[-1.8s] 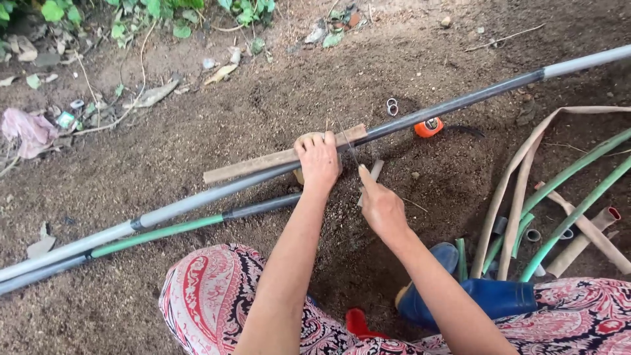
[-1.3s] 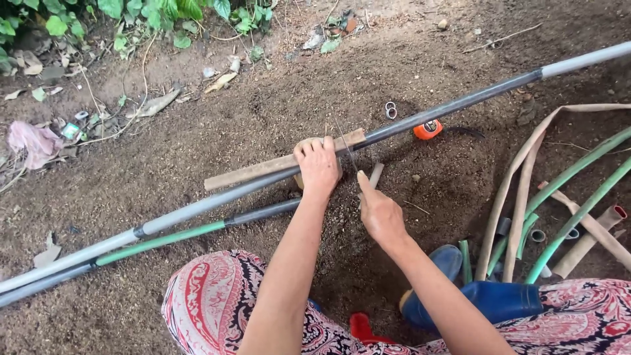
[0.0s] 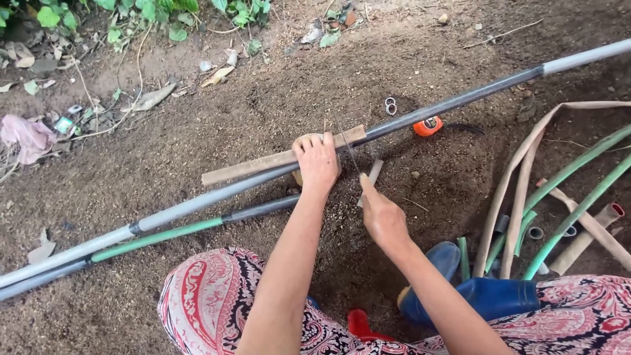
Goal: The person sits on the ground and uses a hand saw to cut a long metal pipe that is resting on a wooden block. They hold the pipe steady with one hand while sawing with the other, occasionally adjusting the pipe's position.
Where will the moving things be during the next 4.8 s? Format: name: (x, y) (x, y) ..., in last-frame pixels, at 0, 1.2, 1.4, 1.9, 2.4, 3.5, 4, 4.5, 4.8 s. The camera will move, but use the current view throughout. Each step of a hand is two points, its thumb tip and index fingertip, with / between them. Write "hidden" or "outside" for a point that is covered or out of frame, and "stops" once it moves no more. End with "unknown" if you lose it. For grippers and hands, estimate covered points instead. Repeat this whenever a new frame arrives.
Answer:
thin hand saw blade: (352, 157) (350, 150) (355, 162) (351, 156) (349, 151) (351, 157) (350, 154) (351, 161) (358, 175)
right hand: (366, 197)/(361, 175) (363, 189)/(358, 168) (372, 207)/(365, 189) (366, 197)/(361, 175) (363, 190)/(358, 168) (365, 203)/(363, 181) (367, 192)/(361, 170) (365, 202)/(361, 178) (377, 227)/(375, 203)

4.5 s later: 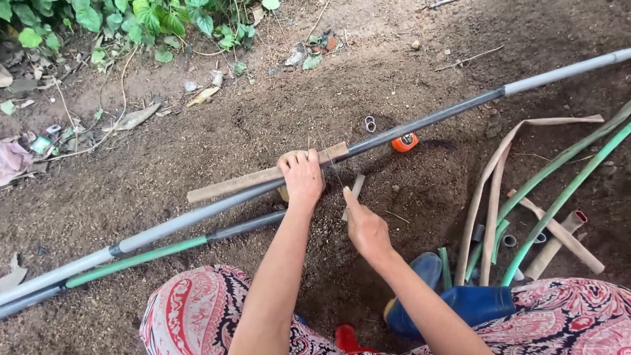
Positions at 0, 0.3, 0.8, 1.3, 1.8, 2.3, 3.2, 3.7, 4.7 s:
long grey pipe with black taped joints: (291, 176) (289, 174) (294, 168) (300, 176) (304, 170) (299, 167) (305, 171) (337, 157) (363, 153)
short flat tan hose piece: (268, 175) (267, 171) (265, 166) (266, 176) (267, 170) (268, 171) (272, 176) (286, 167) (283, 171)
thin hand saw blade: (336, 173) (343, 186) (369, 203) (419, 176) outside (438, 87) (459, 78) (494, 39) (464, 86)
left hand: (314, 165)/(312, 156) (314, 162)/(312, 153) (312, 161)/(309, 153) (309, 167)/(309, 163) (314, 164)/(313, 157) (301, 166)/(303, 158) (298, 180)/(301, 163) (327, 167)/(327, 151) (324, 171)/(325, 156)
right hand: (350, 211)/(345, 189) (362, 235)/(359, 212) (374, 251)/(379, 229) (413, 220)/(415, 201) (501, 43)/(490, 58) (429, 88)/(439, 102) (433, 119)/(437, 107) (457, 88)/(456, 80) (455, 115)/(456, 108)

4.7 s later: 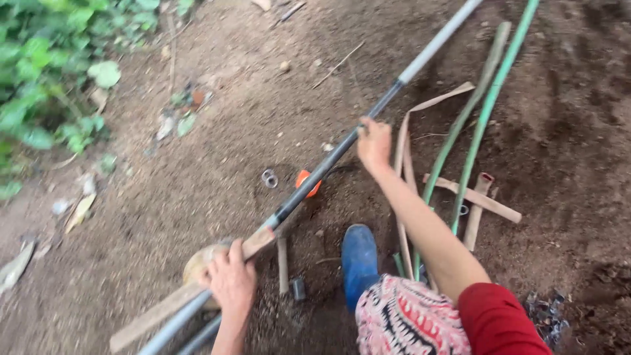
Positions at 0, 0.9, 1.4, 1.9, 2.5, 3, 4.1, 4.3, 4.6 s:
long grey pipe with black taped joints: (281, 214) (289, 200) (280, 203) (282, 204) (275, 202) (284, 199) (273, 204) (275, 212) (272, 211)
short flat tan hose piece: (194, 287) (170, 314) (206, 349) (209, 332) (212, 320) (207, 317) outside outside outside
thin hand saw blade: (358, 97) (273, 182) (251, 187) (253, 186) (242, 184) (256, 187) (266, 164) (260, 169) (260, 178)
left hand: (245, 257)/(239, 241) (216, 282)/(205, 268) (227, 304)/(216, 298) (235, 293)/(219, 289) (235, 278)/(216, 277) (229, 274)/(220, 271) outside outside outside
right hand: (362, 130)/(359, 121) (301, 200)/(292, 189) (290, 203)/(277, 191) (292, 203)/(279, 194) (284, 202)/(273, 192) (289, 198)/(280, 190) (301, 186)/(288, 175) (303, 192)/(290, 182) (298, 196)/(285, 185)

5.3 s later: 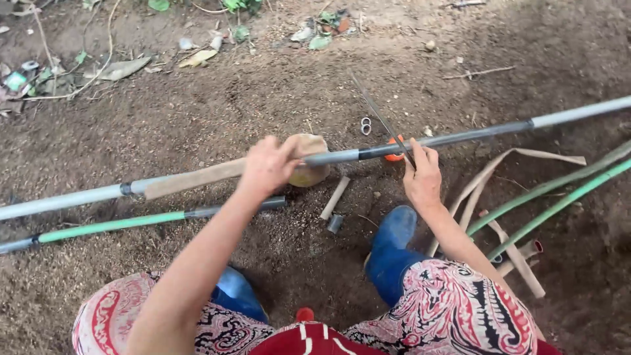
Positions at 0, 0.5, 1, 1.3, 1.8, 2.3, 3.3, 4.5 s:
long grey pipe with black taped joints: (366, 154) (372, 161) (373, 162) (367, 173) (367, 172) (369, 168) stops
short flat tan hose piece: (237, 168) (258, 179) (264, 184) (266, 194) (272, 188) (274, 182) stops
thin hand saw blade: (382, 118) (484, 180) (429, 214) (390, 237) (352, 209) (341, 199) (345, 202) (341, 188)
left hand: (300, 163)/(296, 138) (318, 178)/(320, 162) (323, 178)/(319, 166) (325, 185)/(322, 166) (327, 184)/(322, 165) (322, 176)/(317, 165) (325, 173)/(322, 163) (320, 176)/(323, 168)
right hand: (407, 160)/(412, 142) (483, 195)/(501, 176) outside (395, 273)/(397, 250) (358, 249)/(360, 233) (351, 239)/(351, 226) (354, 240)/(354, 226) (347, 227)/(348, 212)

